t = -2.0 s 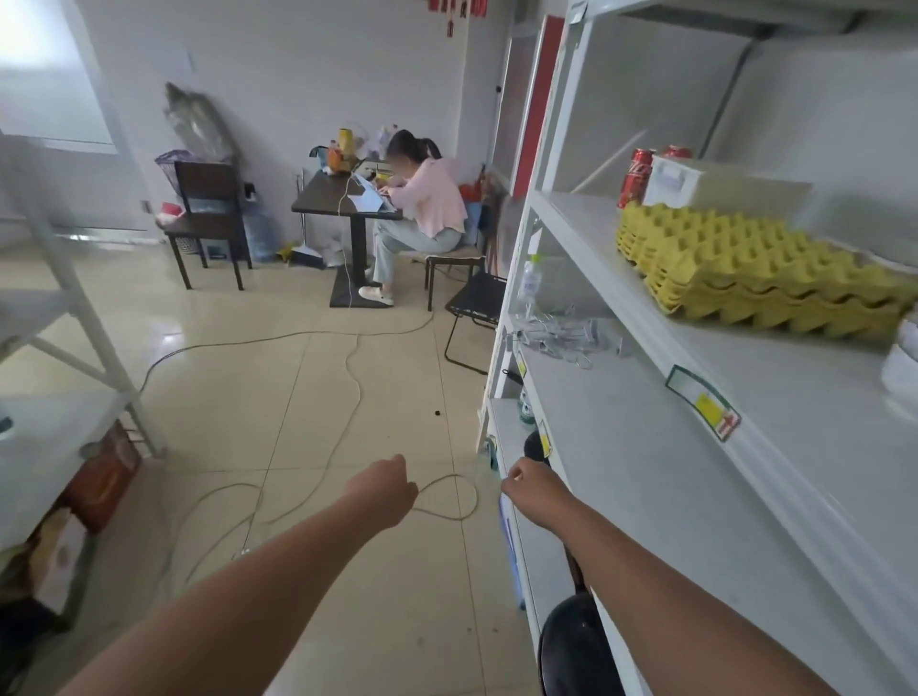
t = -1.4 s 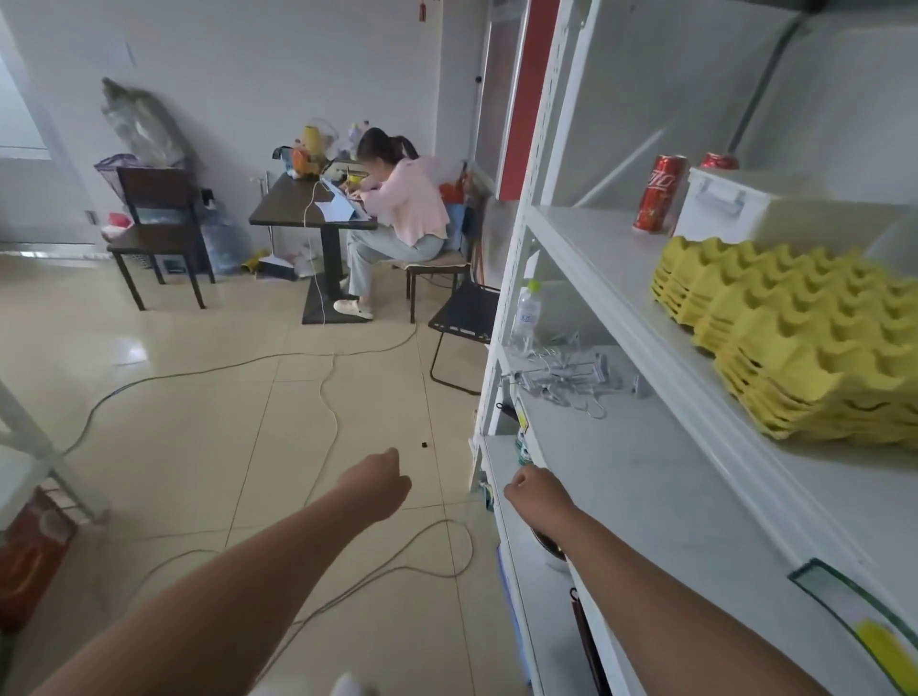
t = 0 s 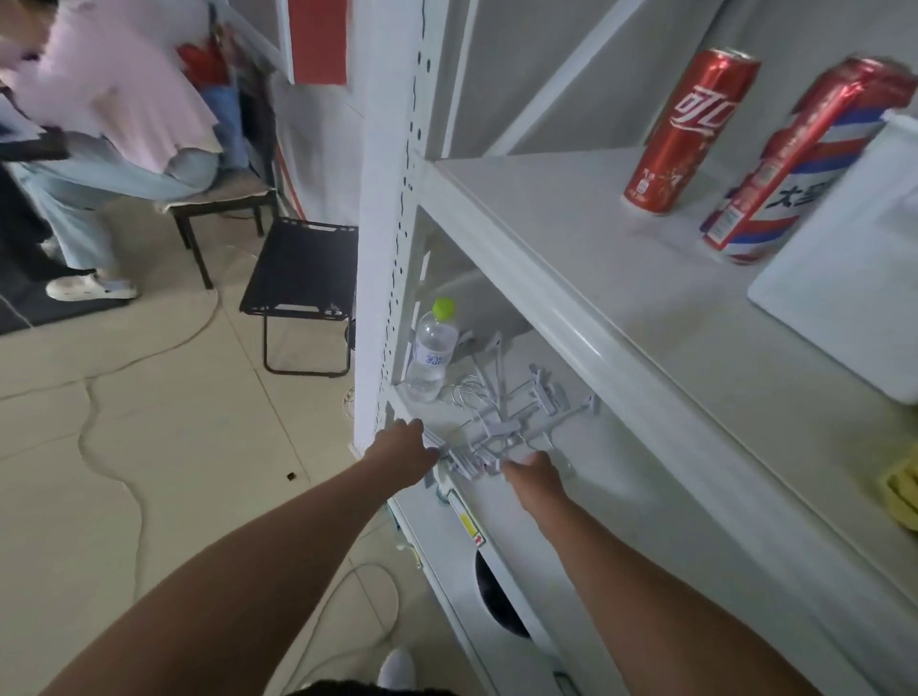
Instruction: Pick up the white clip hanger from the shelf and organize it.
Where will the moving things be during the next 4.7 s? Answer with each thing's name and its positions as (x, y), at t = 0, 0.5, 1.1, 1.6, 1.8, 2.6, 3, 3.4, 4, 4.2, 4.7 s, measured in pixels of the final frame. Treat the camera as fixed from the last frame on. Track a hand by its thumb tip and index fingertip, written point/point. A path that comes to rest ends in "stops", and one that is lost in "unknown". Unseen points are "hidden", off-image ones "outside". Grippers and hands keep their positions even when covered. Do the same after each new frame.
bunch of white clip hangers: (505, 419) (505, 419) (515, 439) (505, 441) (505, 438) (520, 439) (572, 489) (630, 560) (621, 560) (619, 558) (623, 565)
left hand: (436, 448)/(416, 432) (469, 461)/(451, 424) (486, 483)/(490, 456) (479, 480)/(482, 456) (475, 481)/(483, 459) (485, 485)/(494, 453) (545, 538)/(551, 510) (600, 593)/(593, 558) (546, 645)/(526, 571) (550, 649)/(531, 569) (552, 515)/(558, 505)
right hand: (505, 466)/(517, 469) (493, 450)/(528, 437) (512, 493)/(507, 491) (499, 490)/(492, 480) (499, 458)/(507, 466) (542, 438)/(537, 449) (586, 511)/(580, 506) (674, 602)/(663, 604) (620, 608)/(615, 633) (592, 614)/(583, 621) (596, 610)/(585, 621)

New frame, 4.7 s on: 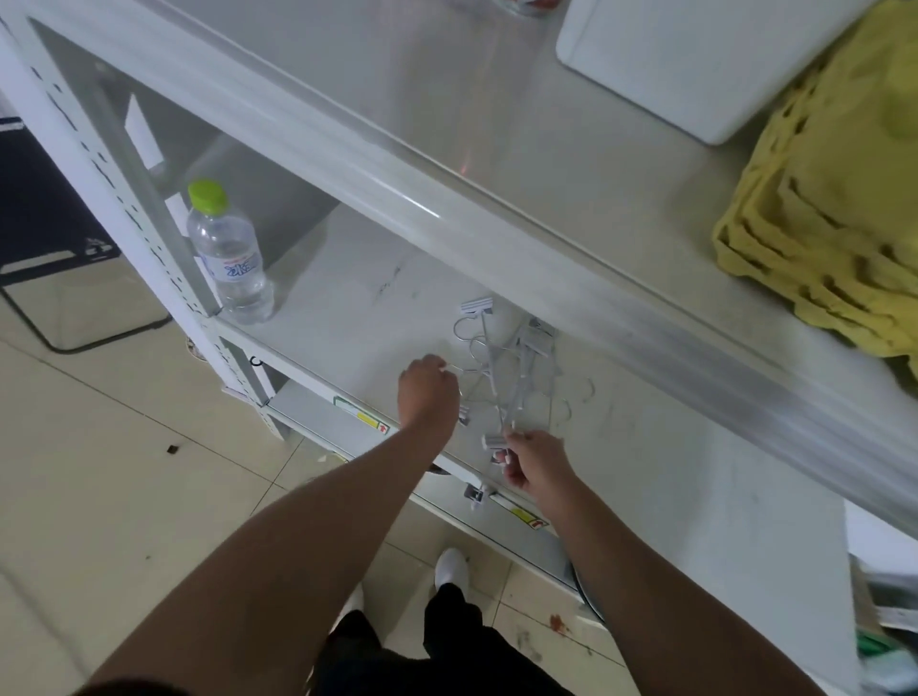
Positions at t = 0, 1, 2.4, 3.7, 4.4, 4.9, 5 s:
bunch of white clip hangers: (516, 387) (501, 378) (467, 361) (498, 375) (505, 381) (526, 390) (533, 391)
left hand: (441, 376)/(444, 364) (445, 342)/(453, 317) (377, 361)/(384, 358) (446, 388)/(455, 387) (460, 367)/(466, 367) (398, 369)/(409, 366) (396, 376)/(407, 373)
right hand: (504, 435)/(498, 447) (463, 424)/(454, 429) (411, 419)/(416, 374) (449, 421)/(452, 417) (480, 424)/(478, 413) (516, 436)/(514, 425) (523, 440)/(520, 430)

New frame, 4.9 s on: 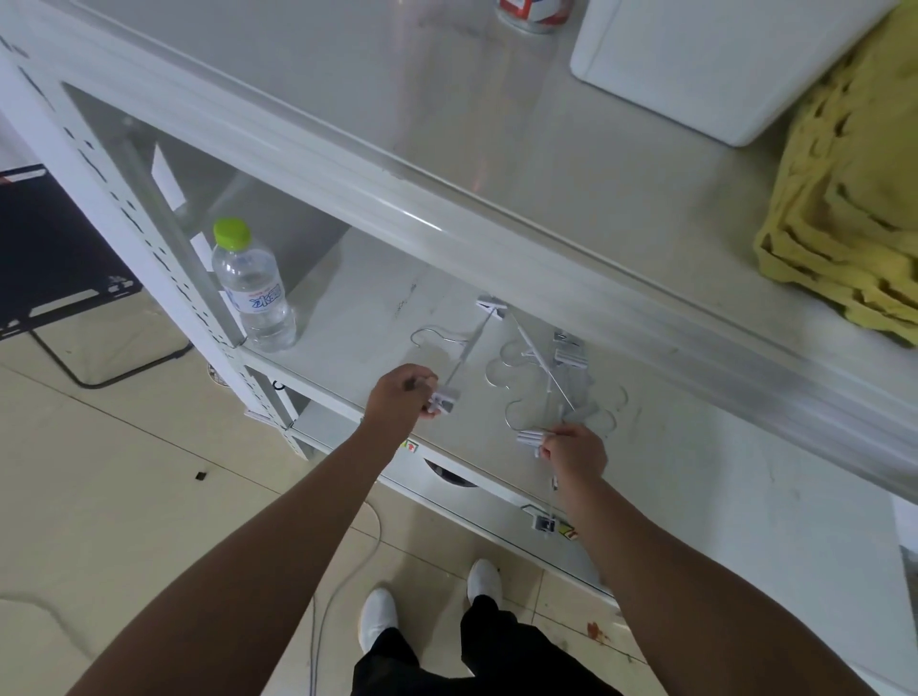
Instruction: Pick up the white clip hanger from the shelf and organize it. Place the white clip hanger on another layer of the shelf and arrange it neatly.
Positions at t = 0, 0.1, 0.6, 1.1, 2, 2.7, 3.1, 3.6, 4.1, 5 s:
bunch of white clip hangers: (552, 399) (559, 400) (567, 409) (566, 410) (537, 411) (578, 412) (693, 469) outside outside outside
white clip hanger: (466, 353) (466, 355) (472, 368) (487, 381) hidden hidden hidden hidden hidden hidden
left hand: (425, 387)/(436, 384) (423, 394)/(434, 390) (426, 420)/(438, 414) (447, 432)/(458, 430) (557, 439)/(540, 438) (590, 424)/(574, 421) (706, 494)/(682, 482) outside outside outside
right hand: (545, 446)/(543, 435) (553, 450)/(549, 440) (588, 422)/(612, 414) (607, 423)/(605, 421) (538, 436)/(531, 448) (573, 406)/(571, 417) (684, 466)/(665, 467) outside outside outside

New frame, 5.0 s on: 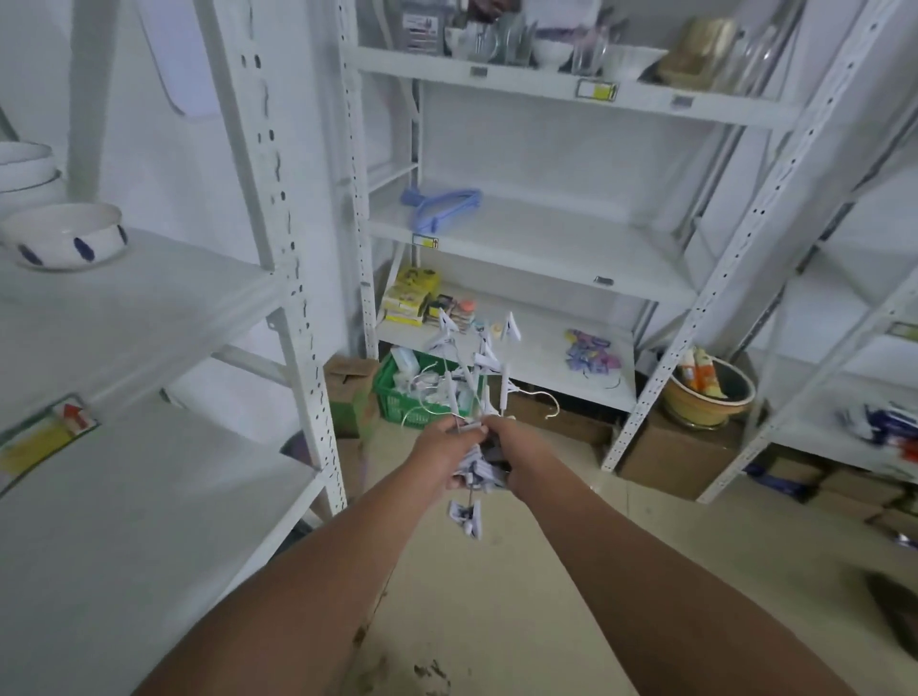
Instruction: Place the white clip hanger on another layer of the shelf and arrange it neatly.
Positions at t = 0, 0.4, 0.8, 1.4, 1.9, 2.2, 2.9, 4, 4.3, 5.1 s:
bunch of white clip hangers: (475, 408) (548, 289) (531, 232) (497, 174) (519, 150) (525, 147) (502, 150) (507, 166) (505, 160) (504, 152)
white clip hanger: hidden hidden hidden hidden hidden hidden hidden (503, 215) (500, 213) (483, 215)
left hand: (487, 431)/(481, 430) (527, 348)/(520, 353) (522, 303)/(517, 306) (504, 251)/(502, 248) (514, 223)/(514, 222) (517, 217)/(519, 218) (511, 220)/(510, 221) (507, 230)/(506, 233) (507, 227)/(503, 230) (477, 230)/(479, 228)
right hand: (478, 423)/(483, 434) (516, 347)/(520, 355) (510, 302)/(512, 309) (500, 251)/(500, 255) (510, 223)/(511, 225) (513, 218)/(512, 222) (508, 224)/(507, 222) (524, 233)/(534, 239) (526, 223)/(530, 227) (522, 205)/(522, 212)

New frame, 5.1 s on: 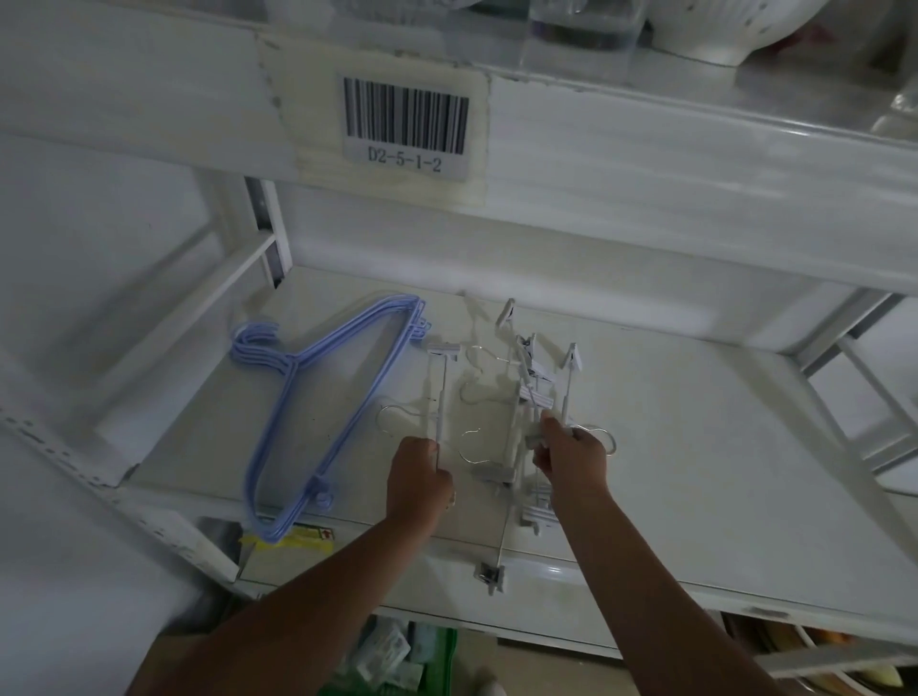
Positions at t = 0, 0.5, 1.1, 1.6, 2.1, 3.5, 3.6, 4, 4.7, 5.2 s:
bunch of white clip hangers: (535, 425) (552, 423) (552, 423) (552, 423) (552, 423) (572, 417) (570, 416) (568, 417) (564, 425) (568, 432)
white clip hanger: hidden (460, 388) (513, 393) (471, 406) (472, 409) (465, 406) stops
left hand: (432, 482)/(435, 458) (428, 467)/(425, 482) (431, 454)/(431, 448) (442, 464)/(431, 451) (453, 489)/(432, 457) (461, 498)/(467, 471) stops
right hand: (543, 413)/(547, 440) (459, 449)/(452, 463) (514, 447)/(516, 469) (477, 464)/(473, 491) (481, 468)/(475, 497) (555, 460)/(545, 445) (553, 459)/(541, 444) (544, 465)/(552, 444) (561, 472)/(566, 482) (569, 481)/(569, 471)

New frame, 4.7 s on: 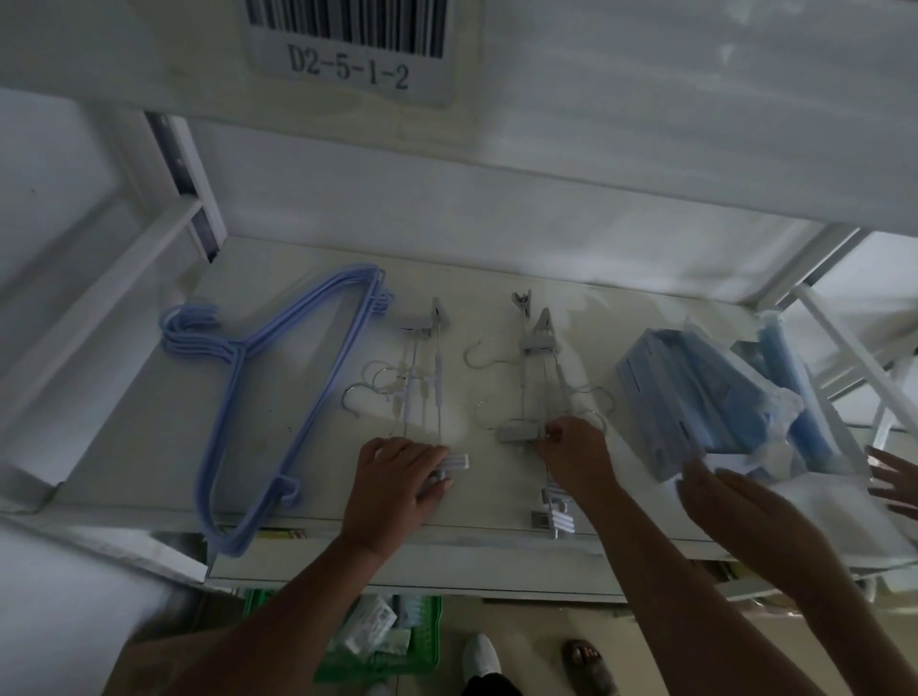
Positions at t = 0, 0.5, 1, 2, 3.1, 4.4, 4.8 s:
bunch of white clip hangers: (546, 399) (549, 403) (556, 397) (556, 397) (554, 388) (565, 407) (567, 408)
white clip hanger: hidden hidden (521, 384) (471, 391) stops
white clip hanger: hidden hidden hidden (532, 363) (535, 363) (510, 392) (511, 394)
left hand: (445, 479)/(443, 456) (446, 479)/(443, 454) (445, 479)/(442, 456) (438, 481)/(437, 460) (428, 463)/(427, 440) (422, 462)/(425, 448) (411, 457)/(417, 441)
right hand: (542, 443)/(548, 455) (551, 451)/(549, 441) (525, 412)/(522, 404) (477, 408)/(473, 408) (537, 439)/(539, 419) (516, 486)/(512, 464) (577, 463)/(599, 444)

